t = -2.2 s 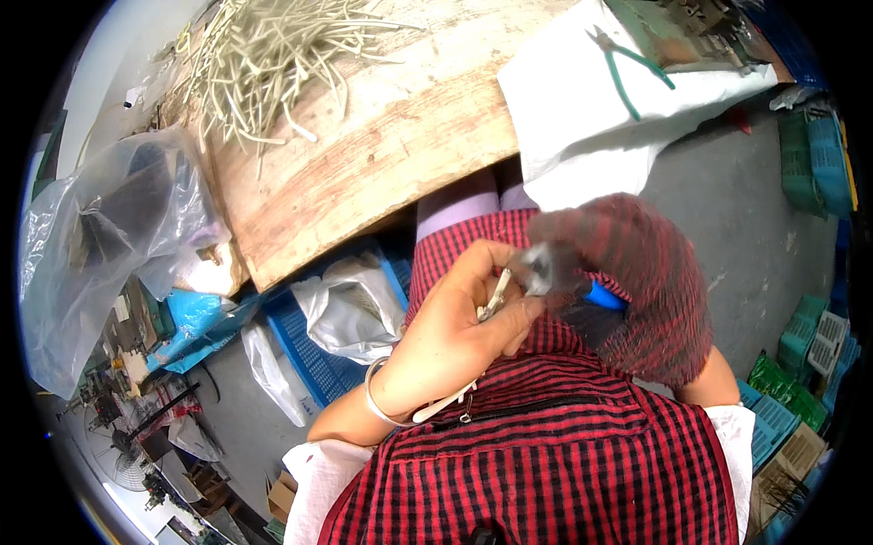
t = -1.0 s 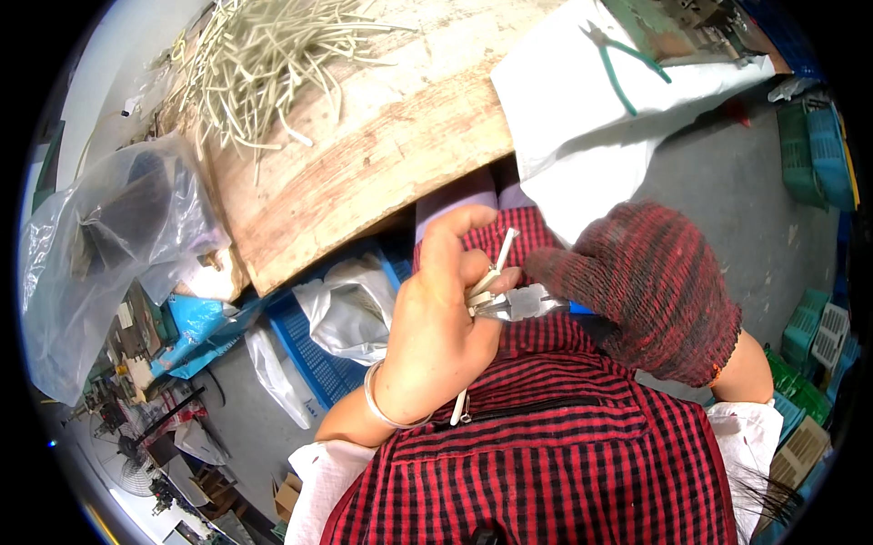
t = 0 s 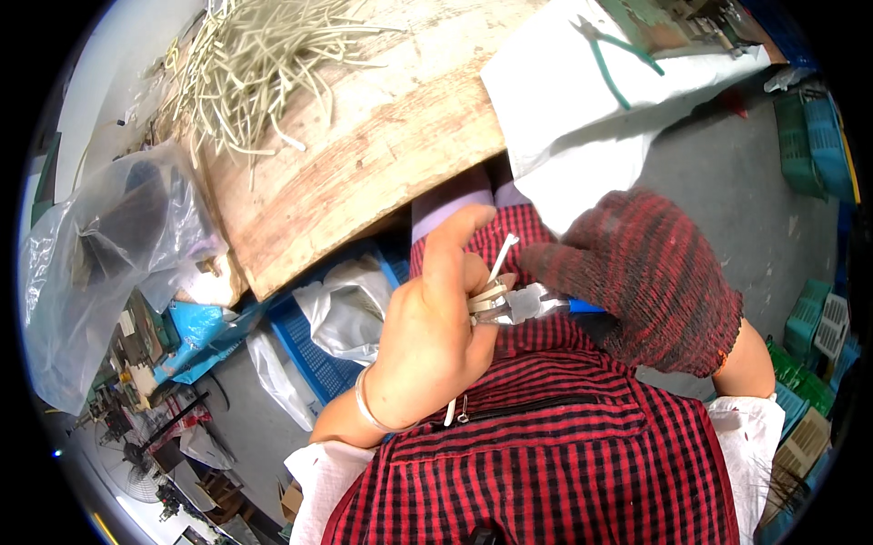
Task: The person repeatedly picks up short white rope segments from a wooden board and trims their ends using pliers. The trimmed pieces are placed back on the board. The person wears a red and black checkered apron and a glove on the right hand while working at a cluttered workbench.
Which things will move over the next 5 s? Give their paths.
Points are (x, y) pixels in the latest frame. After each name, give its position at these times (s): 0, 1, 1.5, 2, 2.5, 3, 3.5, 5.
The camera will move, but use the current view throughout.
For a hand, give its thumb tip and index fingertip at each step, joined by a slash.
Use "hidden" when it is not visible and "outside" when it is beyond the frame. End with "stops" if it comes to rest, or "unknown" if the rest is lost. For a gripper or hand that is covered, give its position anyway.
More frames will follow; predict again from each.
blue-handled pliers: (543, 304) (569, 301) (536, 298) (549, 302) (578, 275) (554, 283) (563, 303) (578, 254)
bunch of white rope segments: (482, 298) (456, 296) (460, 295) (469, 291) (447, 299) (420, 303) (426, 329) hidden
white rope segment: (499, 260) (492, 263) (494, 255) (487, 252) (474, 337) (439, 356) (399, 384) hidden
left hand: (478, 307)/(477, 208) (498, 278)/(501, 242) (487, 290)/(495, 238) (475, 285)/(484, 231) (501, 286)/(507, 244) (486, 289)/(494, 254) (485, 366)/(504, 332) (370, 124)/(373, 97)
right hand: (592, 278)/(534, 258) (561, 324)/(541, 250) (585, 295)/(536, 242) (564, 321)/(530, 266) (576, 295)/(552, 232) (572, 293)/(545, 234) (587, 270)/(547, 251) (561, 279)/(557, 243)

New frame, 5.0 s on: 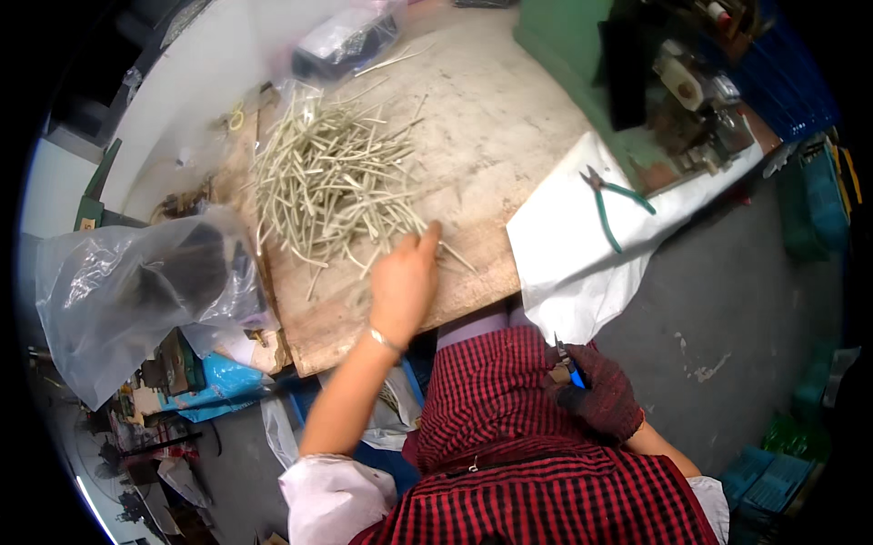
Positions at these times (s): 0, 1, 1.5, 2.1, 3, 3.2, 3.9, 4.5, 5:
blue-handled pliers: (570, 368) (524, 384) (502, 294) (537, 371) (543, 397) (559, 404) (564, 381) (537, 387) (548, 401)
bunch of white rope segments: hidden (330, 374) (433, 408) (430, 403) (448, 417) (443, 415) (441, 376) (429, 401) (449, 412)
clear cord segment: hidden (353, 351) (476, 389) (470, 381) (486, 421) (494, 419) hidden hidden hidden
white rope segment: hidden hidden hidden hidden hidden hidden (475, 345) (482, 403) (496, 419)
left hand: (418, 250)/(423, 227) (346, 360)/(368, 383) (473, 394)/(486, 401) (469, 396)/(479, 350) (478, 442)/(500, 407) (482, 426)/(502, 402) (478, 356)/(474, 323) (476, 411)/(491, 391) (488, 435)/(507, 410)
right hand: (555, 387)/(555, 359) (523, 405)/(499, 377) (484, 345)/(477, 316) (553, 390)/(524, 333) (575, 367)/(545, 362) (567, 390)/(551, 371) (552, 415)/(543, 362) (574, 376)/(541, 357) (584, 370)/(555, 368)

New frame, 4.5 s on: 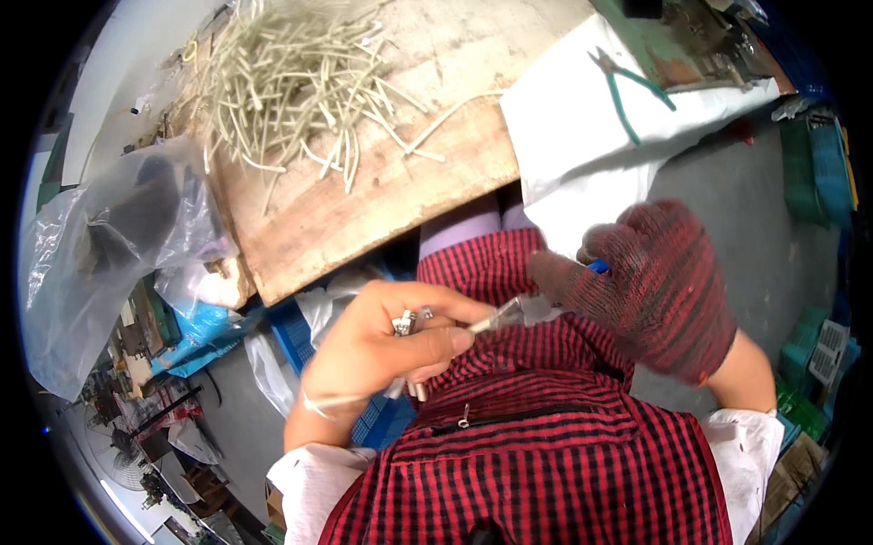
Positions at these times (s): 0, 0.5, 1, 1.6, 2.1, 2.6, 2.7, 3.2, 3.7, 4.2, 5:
blue-handled pliers: (546, 305) (560, 324) (602, 280) (539, 285) (545, 301) (555, 317) (558, 324) (594, 283) (550, 286) (545, 301) (618, 269)
bunch of white rope segments: (406, 330) (433, 342) (425, 141) (385, 315) (404, 330) (413, 337) (420, 339) (433, 112) (398, 304) (410, 320) (413, 329)
white rope segment: (476, 328) (495, 350) hidden hidden hidden hidden hidden hidden hidden hidden hidden
white rope segment: (450, 112) (450, 112) (458, 106) (419, 343) (397, 370) (399, 381) (405, 380) hidden hidden hidden hidden
white rope segment: hidden hidden hidden hidden hidden hidden hidden hidden (423, 356) (382, 381) (399, 345)
left hand: (469, 340)/(486, 311) (485, 372)/(508, 336) (414, 143)/(422, 124) (441, 292)/(445, 246) (460, 338)/(487, 309) (466, 365)/(495, 334) (468, 363)/(497, 334) (400, 110)/(422, 96) (461, 289)/(473, 244) (470, 326)/(488, 310) (435, 278)/(457, 269)
right hand: (591, 292)/(552, 265) (603, 285)/(569, 281) (587, 292)/(582, 242) (543, 309)/(520, 238) (589, 291)/(546, 257) (590, 284)/(564, 270) (584, 300)/(557, 284) (567, 299)/(571, 247) (551, 315)/(529, 230) (592, 291)/(541, 258) (590, 281)/(586, 237)

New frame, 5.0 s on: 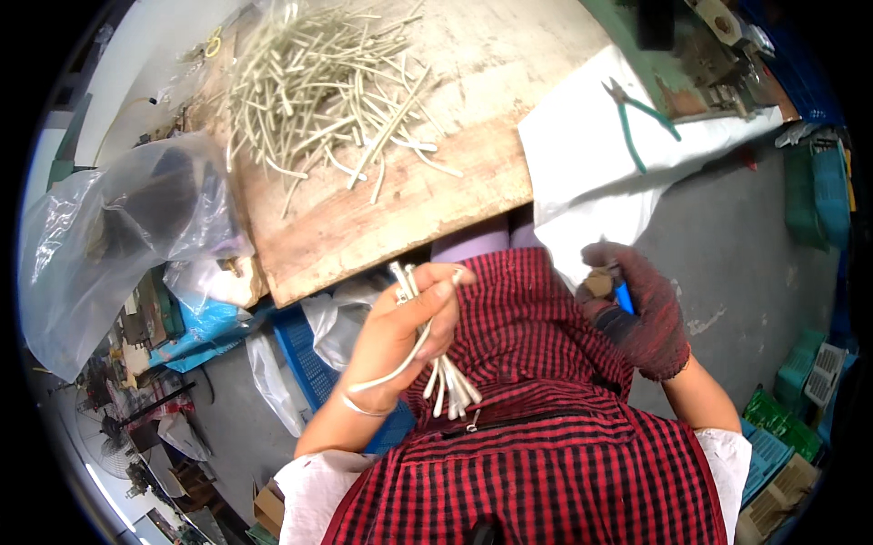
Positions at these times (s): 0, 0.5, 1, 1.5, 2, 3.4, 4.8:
blue-handled pliers: (619, 287) (603, 271) (577, 284) (574, 272) (567, 289) (603, 289) (566, 317)
bunch of white rope segments: (427, 337) (367, 142) (315, 177) (418, 299) (414, 302) (480, 81) (445, 322)
white rope segment: hidden hidden (353, 213) (456, 350) (439, 357) hidden hidden
white rope segment: hidden hidden (464, 123) (464, 123) (464, 123) hidden (418, 376)
left hand: (451, 289)/(471, 283) (386, 136)/(369, 131) (365, 151)/(375, 143) (505, 319)/(499, 242) (496, 308)/(498, 261) (476, 93)/(465, 83) (490, 364)/(507, 334)
right hand: (593, 298)/(590, 257) (581, 297)/(578, 264) (569, 294)/(552, 268) (571, 299)/(559, 209) (585, 295)/(559, 226) (584, 303)/(587, 254) (587, 281)/(558, 266)

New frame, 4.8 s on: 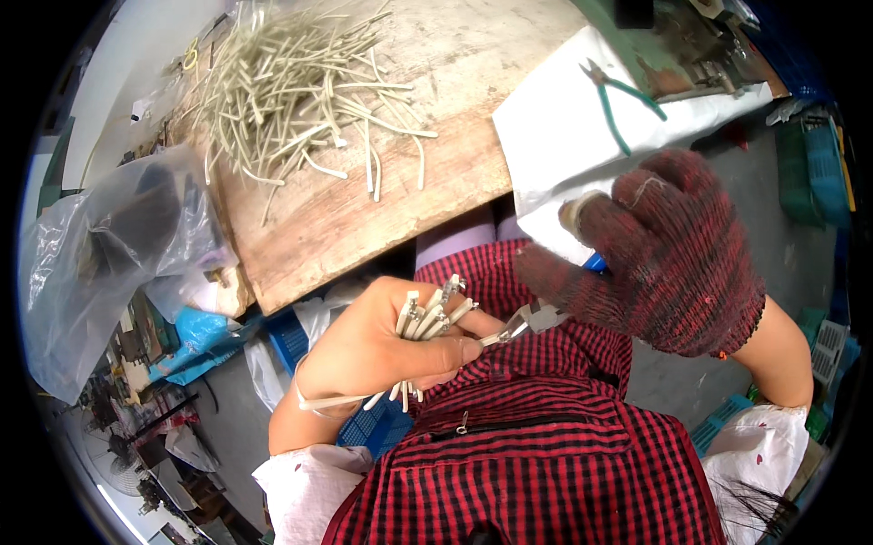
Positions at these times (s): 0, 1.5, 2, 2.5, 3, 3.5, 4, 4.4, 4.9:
blue-handled pliers: (550, 313) (599, 248) (539, 283) (549, 319) (556, 335) (599, 287) (527, 270) (514, 273) (520, 295)
bunch of white rope segments: (424, 323) (346, 187) (395, 318) (424, 329) (427, 353) (388, 114) (331, 176) (368, 320) (384, 328)
white rope segment: hidden hidden (427, 360) (402, 385) (412, 396) hidden hidden hidden hidden
white rope segment: hidden hidden hidden hidden hidden hidden hidden (400, 352) (399, 378)
left hand: (473, 366)/(490, 333) (362, 160)/(367, 142) (453, 296)/(466, 258) (480, 359)/(495, 335) (487, 375)/(499, 349) (386, 122)/(385, 106) (348, 187)/(334, 154) (415, 301)/(427, 249) (442, 329)/(463, 286)
right hand: (572, 273)/(538, 260) (569, 276)/(570, 233) (545, 299)/(519, 227) (585, 289)/(550, 269) (580, 304)/(554, 294) (582, 298)/(572, 250) (517, 308)/(500, 263) (498, 307)/(478, 240) (547, 308)/(498, 253)

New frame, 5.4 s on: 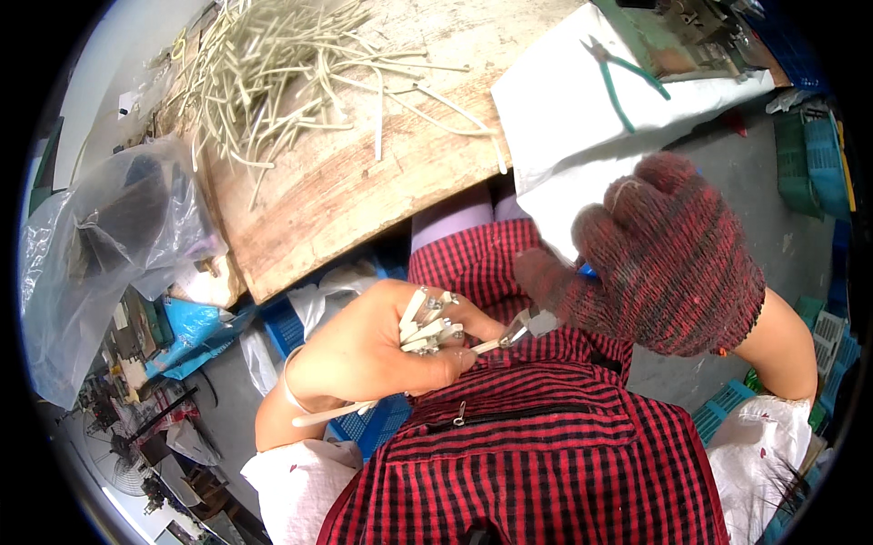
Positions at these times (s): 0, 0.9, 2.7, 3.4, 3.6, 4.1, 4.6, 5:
blue-handled pliers: (544, 317) (583, 271) (561, 306) (609, 241) (557, 285) (519, 271) (525, 278) (538, 296)
bunch of white rope segments: (426, 328) (371, 167) (410, 325) (345, 96) (336, 196) (401, 309) (404, 309) (405, 318)
white rope segment: (379, 113) (400, 124) (393, 385) hidden hidden hidden hidden hidden
white rope segment: hidden hidden hidden hidden (372, 212) (434, 351) (423, 356) (392, 374)
left hand: (466, 373)/(490, 331) (390, 132)/(408, 105) (484, 347)/(489, 317) (359, 108)/(345, 89) (383, 199)/(377, 141) (464, 301)/(470, 243) (460, 295)/(464, 249) (466, 341)/(482, 304)
right hand: (580, 271)/(548, 262) (556, 309)/(540, 237) (585, 291)/(553, 262) (580, 280)/(565, 231) (555, 316)/(519, 263) (549, 289)/(505, 210) (552, 302)/(518, 222) (583, 282)/(533, 247)

